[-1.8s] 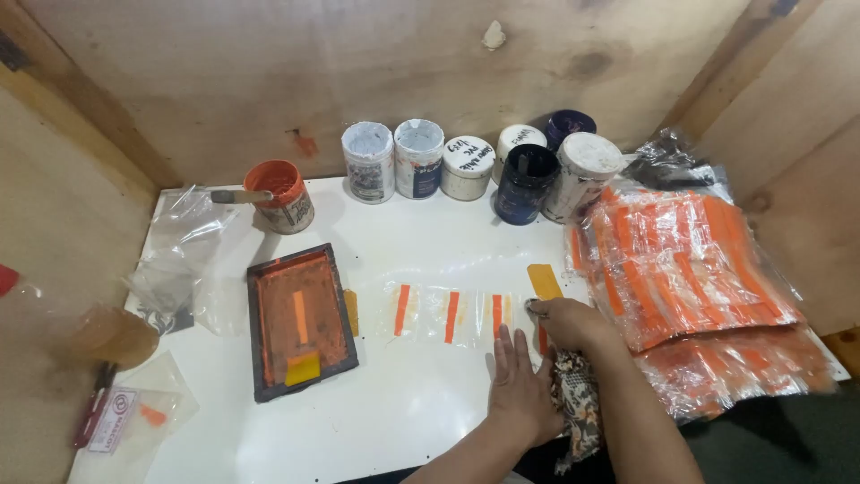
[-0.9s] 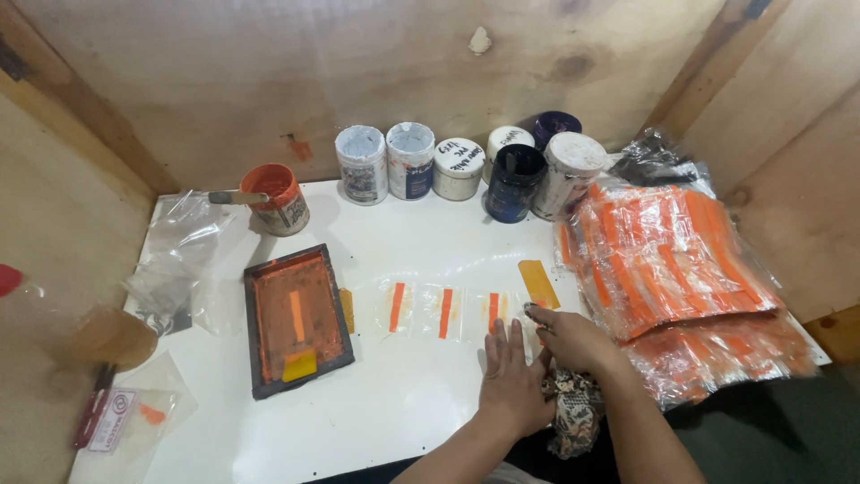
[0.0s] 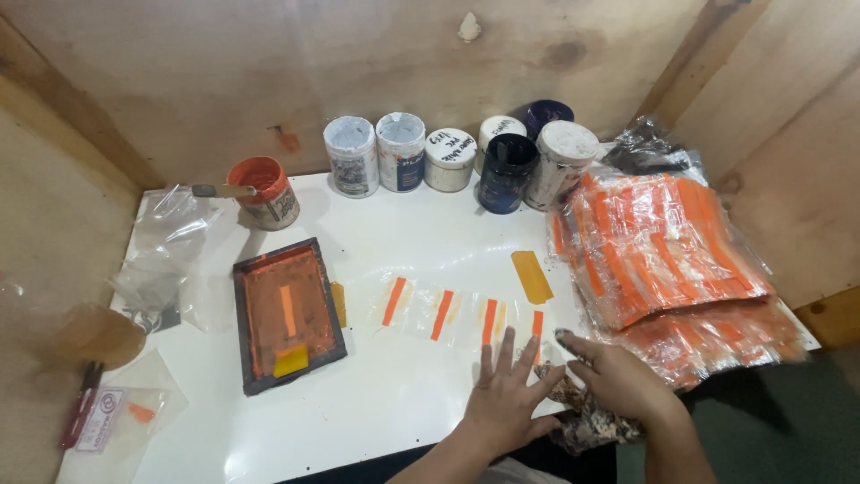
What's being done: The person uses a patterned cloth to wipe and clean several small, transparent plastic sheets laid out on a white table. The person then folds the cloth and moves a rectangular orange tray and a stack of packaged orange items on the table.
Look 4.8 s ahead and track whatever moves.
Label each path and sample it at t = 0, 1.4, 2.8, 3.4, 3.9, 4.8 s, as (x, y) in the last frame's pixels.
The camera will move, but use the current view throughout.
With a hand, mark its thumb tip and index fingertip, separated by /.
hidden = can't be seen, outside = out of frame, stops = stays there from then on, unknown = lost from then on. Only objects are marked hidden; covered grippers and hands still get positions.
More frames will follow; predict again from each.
patterned cloth: (587, 414) (544, 406) (541, 398) (519, 426) (464, 424) (432, 432)
left hand: (556, 425)/(564, 364) (523, 411)/(510, 346) (525, 409)/(509, 346) (473, 364)/(481, 344) (450, 361)/(458, 367) (441, 362)/(440, 368)
right hand: (569, 363)/(558, 333) (517, 335)/(501, 321) (522, 332)/(503, 311) (510, 381)/(494, 361) (473, 357)/(453, 349) (447, 405)/(435, 387)

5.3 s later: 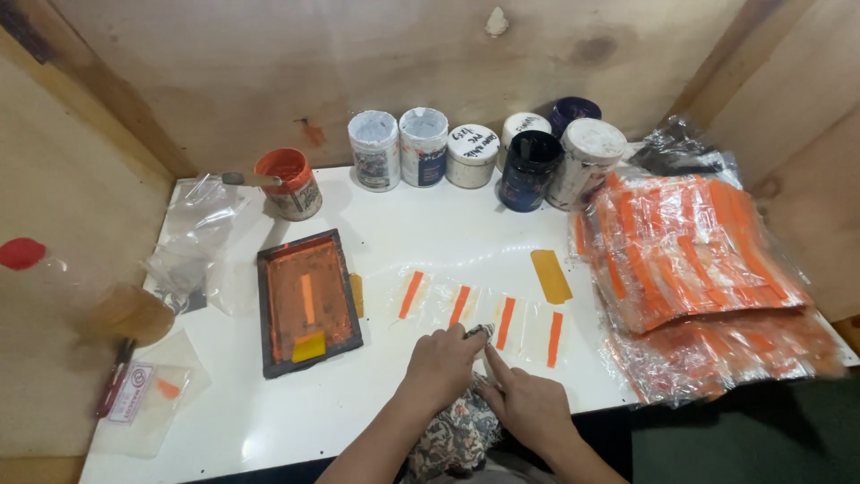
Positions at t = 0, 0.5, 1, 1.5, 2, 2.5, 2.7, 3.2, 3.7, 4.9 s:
patterned cloth: (454, 428) (463, 423) (462, 417) (467, 406) (468, 409) (469, 401) (466, 400) (470, 389) (450, 384) (443, 410)
left hand: (462, 356)/(477, 347) (469, 377)/(474, 347) (474, 352)/(480, 337) (478, 342)/(485, 326) (462, 353)/(477, 332) (477, 346)/(487, 328) (490, 350)/(491, 325) (486, 328)/(492, 314) (425, 335)/(445, 312) (444, 334)/(427, 358)
right hand: (482, 389)/(488, 345) (471, 386)/(484, 342) (473, 386)/(485, 359) (481, 389)/(489, 367) (481, 394)/(486, 355) (476, 373)/(492, 353) (474, 373)/(499, 376) (484, 377)/(499, 370) (473, 378)/(489, 331) (447, 351)/(443, 343)

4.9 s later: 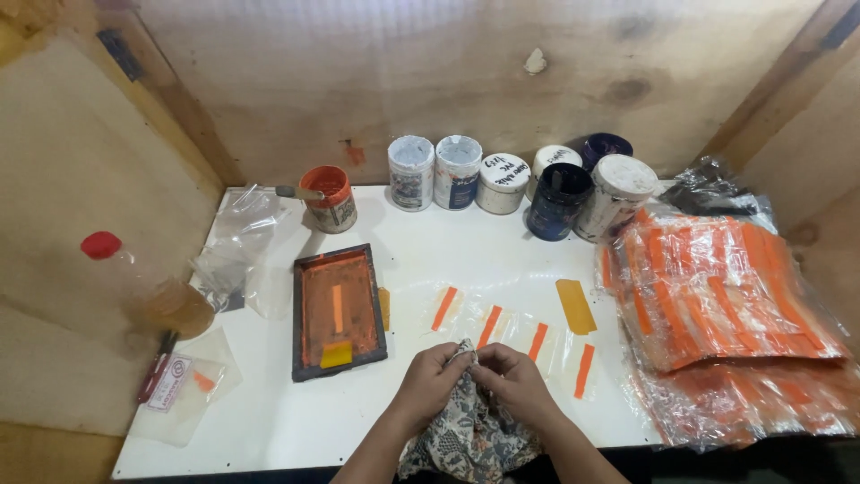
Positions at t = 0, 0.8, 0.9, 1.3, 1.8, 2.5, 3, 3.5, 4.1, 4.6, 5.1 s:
patterned cloth: (464, 428) (433, 404) (430, 405) (434, 403) (434, 401) (436, 403) (440, 392) (442, 383) (452, 413) (452, 419) (461, 418)
left hand: (469, 352)/(452, 374) (430, 329)/(442, 334) (439, 323)/(429, 311) (452, 351)/(462, 332) (448, 346)/(460, 332) (452, 347)/(460, 335) (453, 337)/(466, 324) (457, 330)/(464, 319) (450, 357)/(471, 351) (475, 369)/(476, 362) (490, 378)/(487, 366)
right hand: (471, 370)/(467, 361) (452, 383)/(444, 367) (453, 380)/(451, 375) (464, 387)/(450, 342) (468, 388)/(452, 354) (465, 388)/(456, 374) (465, 391)/(460, 381) (462, 391)/(456, 374) (469, 402)/(484, 396) (466, 403)/(472, 390) (475, 414)/(482, 415)

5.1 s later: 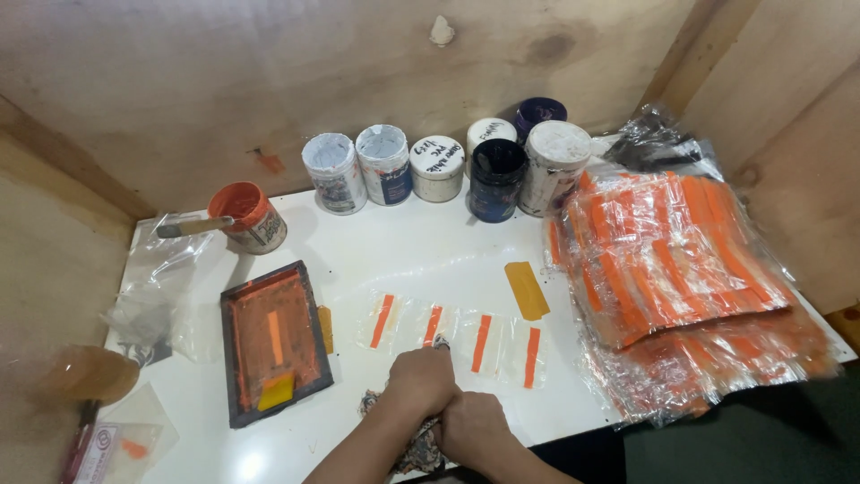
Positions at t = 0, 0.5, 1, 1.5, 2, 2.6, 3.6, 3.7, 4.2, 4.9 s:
patterned cloth: (418, 436) (420, 449) (418, 436) (410, 431) (416, 429) (421, 422) (379, 411) (378, 410) (378, 411) (412, 445)
transparent plastic sheet with four orange stripes: (456, 337) (454, 327) (455, 333) (455, 333) (455, 333) (455, 333) (458, 336) (457, 336) (460, 335) (465, 319)
left hand: (443, 388)/(440, 374) (428, 398)/(432, 377) (431, 371)/(437, 345) (419, 372)/(423, 352) (427, 364)/(429, 358) (435, 355)/(440, 341) (337, 369)/(368, 327) (335, 366)/(368, 317) (352, 342)/(346, 325) (418, 378)/(429, 380)
right hand: (439, 421)/(447, 419) (436, 417)/(451, 419) (435, 415)/(429, 375) (433, 407)/(431, 386) (435, 408)/(430, 389) (439, 409)/(431, 390) (441, 381)/(451, 356) (456, 378)/(468, 352) (472, 416)/(496, 411) (430, 373)/(420, 334)

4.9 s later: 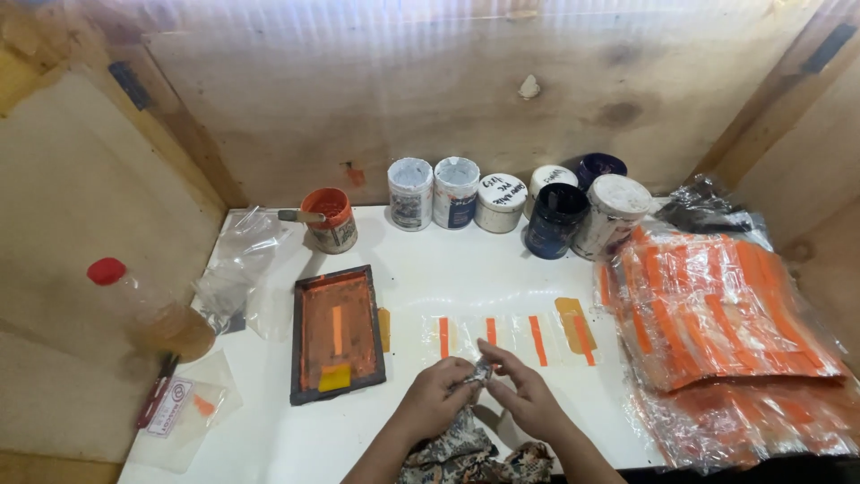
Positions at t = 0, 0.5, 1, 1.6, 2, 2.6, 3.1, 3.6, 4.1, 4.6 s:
patterned cloth: (464, 444) (471, 439) (485, 431) (519, 438) (511, 438) (509, 438) (500, 423) (497, 415) (490, 418) (490, 399)
left hand: (477, 381)/(485, 386) (474, 374)/(480, 383) (486, 389)/(493, 360) (488, 412)/(467, 365) (491, 404)/(460, 360) (485, 419)/(459, 355) (479, 418)/(459, 359) stops
right hand: (487, 379)/(479, 344) (469, 398)/(459, 395) (509, 349)/(489, 344) (495, 372)/(491, 346) (496, 392)/(469, 361) (479, 374)/(468, 365) (479, 349)/(457, 329) (472, 349)/(454, 334) (456, 380)/(445, 359) (450, 320)/(446, 312)

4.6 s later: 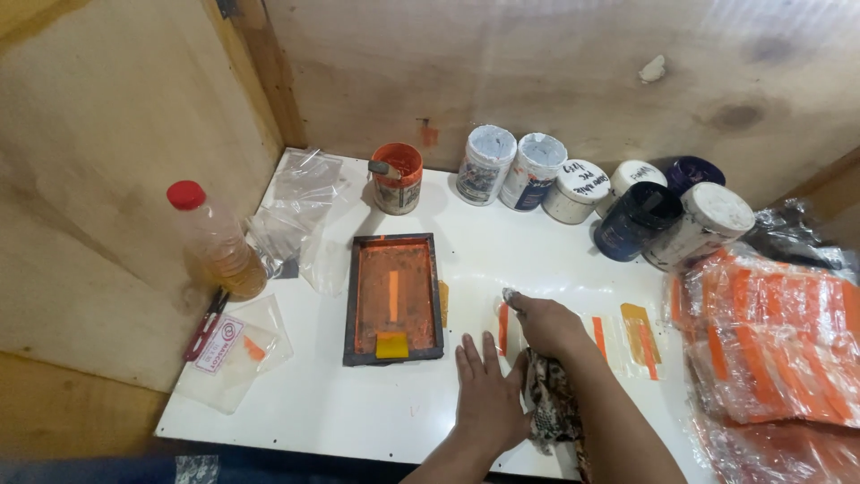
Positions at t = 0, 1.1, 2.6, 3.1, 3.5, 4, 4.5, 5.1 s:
patterned cloth: (551, 397) (559, 411) (565, 416) (559, 416) (540, 416) (553, 411) (536, 441) (624, 451)
left hand: (543, 413)/(525, 354) (549, 408)/(526, 352) (544, 403)/(527, 342) (542, 406)/(512, 344) (536, 405)/(513, 347) (540, 409)/(512, 341) (528, 362)/(513, 316) (598, 327)/(600, 327)
right hand: (520, 309)/(511, 299) (545, 331)/(524, 316) (536, 339)/(529, 344) (525, 339)/(510, 326) (508, 374)/(489, 326) (508, 325)/(517, 336) (538, 448)/(531, 414) (642, 396)/(632, 365)

